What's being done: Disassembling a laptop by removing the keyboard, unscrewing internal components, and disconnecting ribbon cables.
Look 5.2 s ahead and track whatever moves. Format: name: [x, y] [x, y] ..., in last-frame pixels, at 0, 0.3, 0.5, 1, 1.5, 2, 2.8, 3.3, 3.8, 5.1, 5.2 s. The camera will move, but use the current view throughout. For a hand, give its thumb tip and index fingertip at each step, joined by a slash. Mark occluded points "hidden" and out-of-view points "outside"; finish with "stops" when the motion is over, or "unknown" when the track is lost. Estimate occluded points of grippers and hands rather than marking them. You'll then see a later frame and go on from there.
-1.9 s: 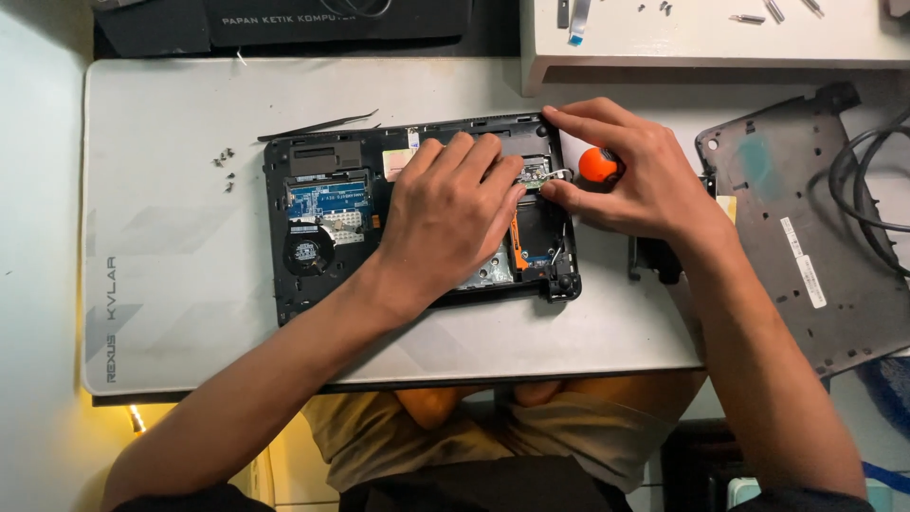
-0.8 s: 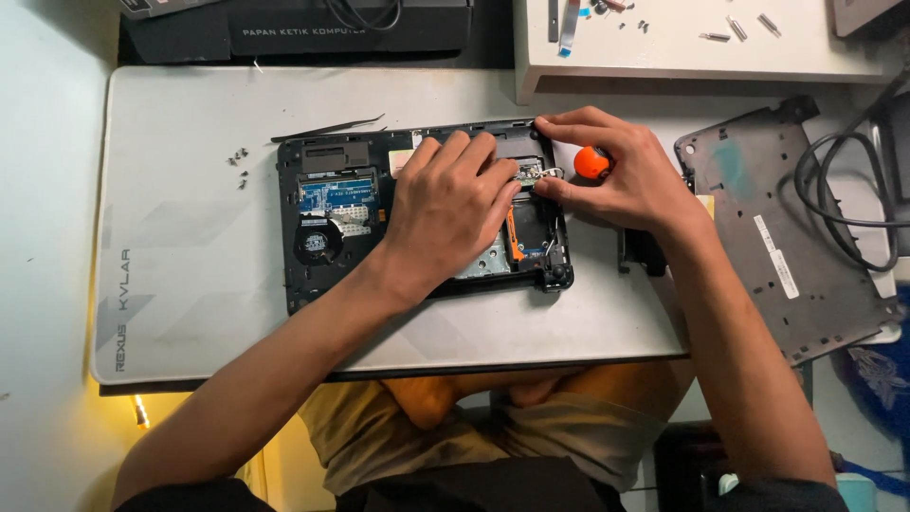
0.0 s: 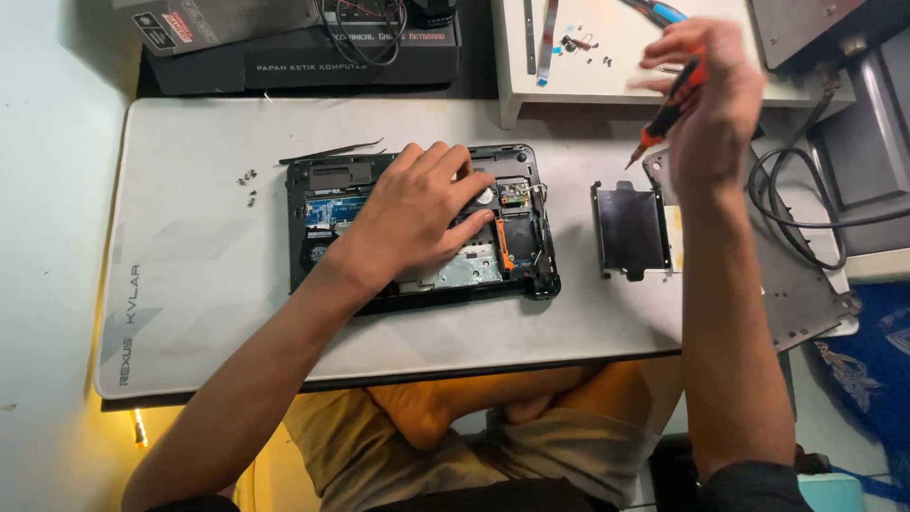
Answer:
orange and black screwdriver: [671, 108] [649, 80] [682, 50] [664, 53] [585, 128] [595, 128] [584, 129] [583, 129] [576, 135] stops
left hand: [488, 211]/[487, 176] [483, 211]/[477, 182] [480, 212]/[479, 177] [482, 210]/[482, 177] [499, 185]/[504, 167] [492, 180]/[500, 166] [489, 176]/[484, 163] [472, 157]/[477, 150] [466, 147]/[473, 143] [461, 139]/[468, 145] [460, 137]/[467, 144]
right hand: [700, 47]/[663, 56] [719, 40]/[655, 54] [670, 63]/[708, 22] [658, 58]/[699, 23] [597, 138]/[618, 91] [603, 135]/[628, 88] [591, 141]/[621, 91] [585, 139]/[623, 95] [579, 146]/[621, 106] stops

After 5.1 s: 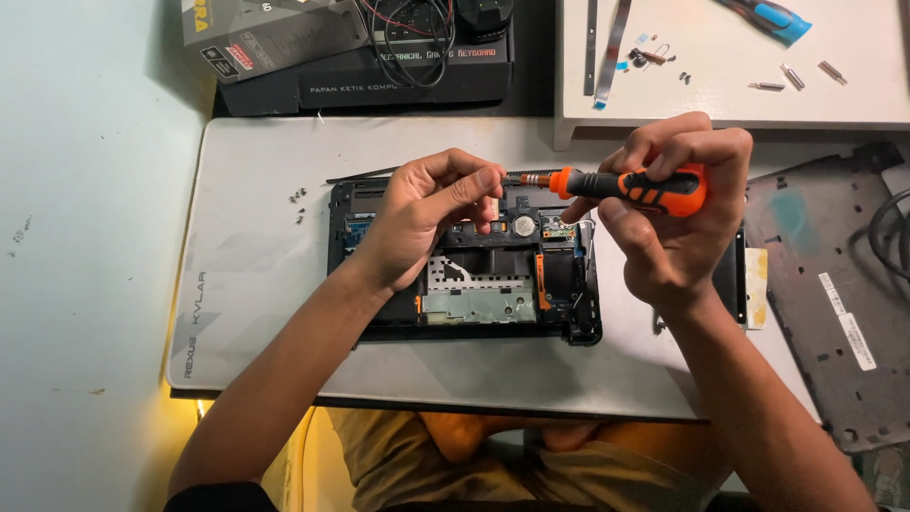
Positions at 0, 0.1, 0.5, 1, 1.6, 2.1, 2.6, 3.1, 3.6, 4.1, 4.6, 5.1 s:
orange and black screwdriver: [611, 186] [611, 188] [583, 212] [574, 214] [593, 181] [719, 116] [697, 115] [641, 155] [618, 171] [611, 175] [606, 191] [613, 194]
left hand: [488, 180]/[498, 185] [487, 179]/[497, 184] [488, 181]/[495, 184] [484, 169]/[491, 183] [486, 169]/[494, 172] [565, 242]/[567, 185] [574, 284]/[576, 243] [580, 329]/[568, 246] [582, 330]/[573, 252] [581, 328]/[575, 255] [578, 318]/[564, 247] [549, 239]/[512, 247]
right hand: [617, 198]/[671, 162] [612, 202]/[668, 166] [580, 224]/[622, 215] [569, 220]/[600, 231] [586, 191]/[611, 162] [756, 106]/[735, 103] [739, 88]/[712, 98] [632, 133]/[638, 140] [590, 180]/[608, 171] [572, 198]/[597, 181] [566, 206]/[588, 170] [590, 162]/[657, 174]

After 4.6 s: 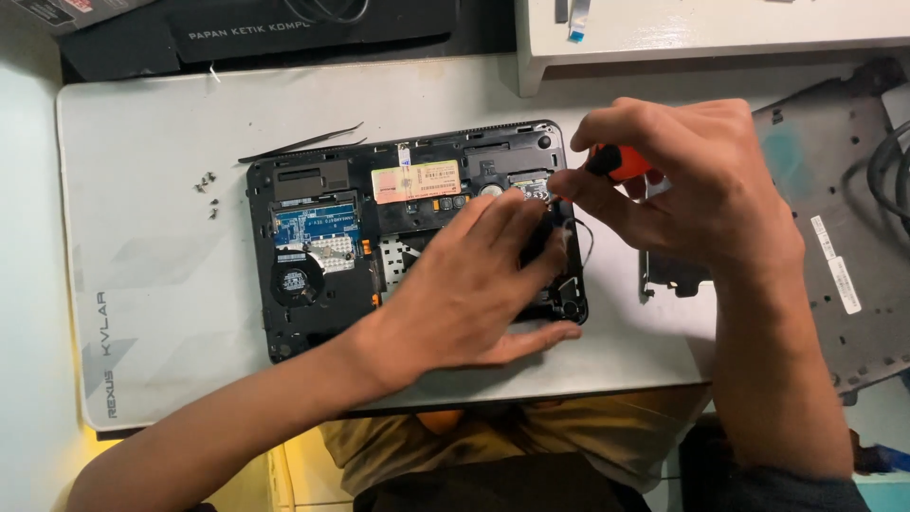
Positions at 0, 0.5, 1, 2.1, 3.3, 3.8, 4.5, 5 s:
orange and black screwdriver: [609, 165] [615, 166] [559, 195] [578, 136] [577, 166] [574, 169] [585, 152] [585, 174]
left hand: [578, 321]/[555, 234] [539, 231]/[493, 241] [549, 231]/[546, 167] [573, 208]/[568, 196] [572, 229]/[566, 201] [557, 228]/[564, 208] [520, 217]/[532, 188] [512, 210]/[527, 198]
right hand: [556, 183]/[586, 140] [586, 126]/[671, 138] [528, 133]/[645, 201] [576, 154]/[644, 121] [529, 152]/[638, 178] [573, 166]/[630, 150] [550, 154]/[635, 113] [576, 157]/[657, 169]

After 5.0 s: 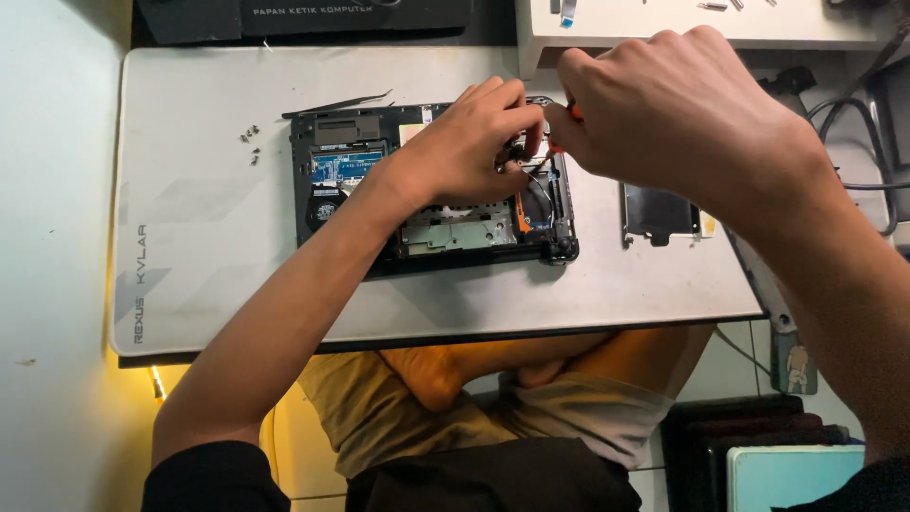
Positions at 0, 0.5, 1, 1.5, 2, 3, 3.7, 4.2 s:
orange and black screwdriver: [569, 119] [569, 117] [580, 112] [589, 114] [516, 62] [464, 128] [446, 142] [448, 142]
left hand: [507, 166]/[521, 152] [512, 171]/[507, 168] [514, 172]/[507, 167] [520, 181]/[518, 168] [413, 20]/[410, 54] [225, 143]/[227, 142] [219, 125]/[232, 131] [233, 153]/[242, 146]
right hand: [561, 105]/[623, 112] [570, 129]/[603, 105] [573, 135]/[600, 107] [577, 144]/[596, 111] [520, 61]/[520, 37] [473, 140]/[453, 106] [452, 150]/[426, 118] [453, 148]/[428, 115]

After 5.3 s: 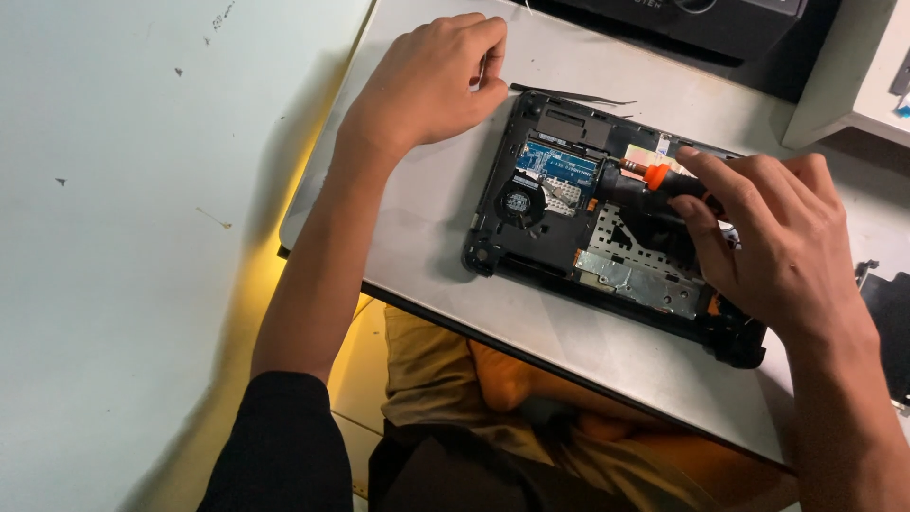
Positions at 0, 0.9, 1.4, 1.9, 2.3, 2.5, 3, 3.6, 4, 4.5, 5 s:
orange and black screwdriver: [687, 188] [734, 161] [743, 166] [725, 167] [711, 163] [712, 163] [705, 170] [704, 171] [742, 165] [767, 174] [742, 189]
small screw: hidden hidden hidden hidden hidden hidden hidden hidden [626, 79] [672, 137] [662, 157]
left hand: [486, 82]/[477, 79] [524, 82]/[540, 75] [630, 125]/[646, 116] [563, 62]/[578, 48] [440, 83]/[462, 66] [438, 101]/[454, 73] [446, 104]/[462, 102] [452, 101]/[465, 105] [613, 82]/[621, 74] [661, 137]/[667, 129] [647, 157]/[650, 151]
right hand: [685, 192]/[687, 149] [730, 158]/[744, 126] [737, 164]/[751, 129] [721, 167]/[727, 145] [712, 160]/[718, 138] [714, 163]/[722, 138] [708, 168]/[716, 148] [710, 168]/[716, 151] [728, 172]/[767, 135] [755, 174]/[786, 162] [726, 195]/[758, 174]

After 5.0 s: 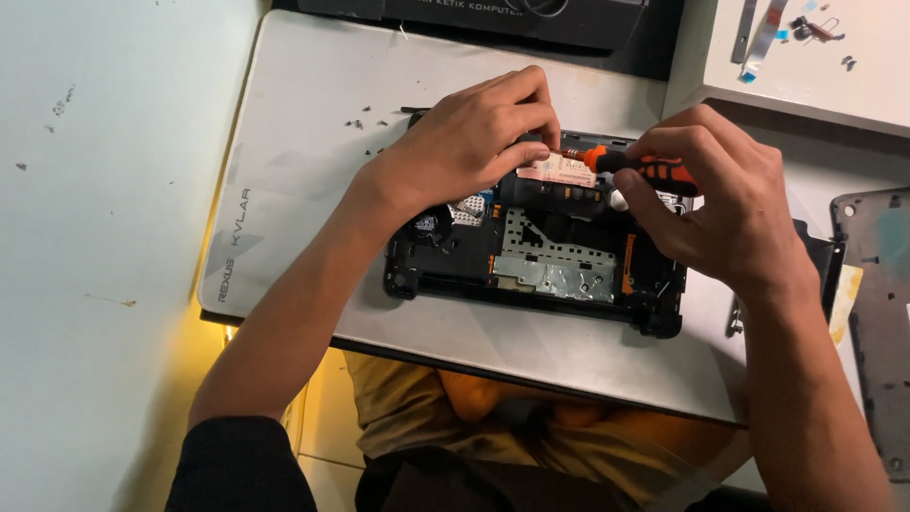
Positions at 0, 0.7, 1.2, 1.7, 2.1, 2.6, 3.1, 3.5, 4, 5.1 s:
orange and black screwdriver: [636, 166] [654, 171] [665, 147] [663, 155] [651, 156] [644, 171] [626, 172] [585, 159] [603, 135] hidden
small screw: [553, 151] [570, 163] [572, 170] [571, 180] [565, 180] [560, 198] [556, 200] hidden hidden hidden
left hand: [540, 153]/[540, 147] [556, 160]/[565, 154] [564, 172]/[566, 173] [567, 183]/[564, 179] [560, 178]/[561, 180] [548, 200]/[551, 201] [542, 204]/[547, 203] [542, 200]/[534, 193] [534, 183]/[536, 191] [575, 182]/[576, 162]
right hand: [625, 173]/[644, 151] [648, 170]/[668, 145] [643, 151]/[684, 116] [626, 159]/[677, 130] [614, 163]/[661, 116] [606, 181]/[651, 124] [595, 189]/[623, 135] [558, 157]/[601, 129] [599, 136]/[657, 117] [545, 107]/[628, 130]

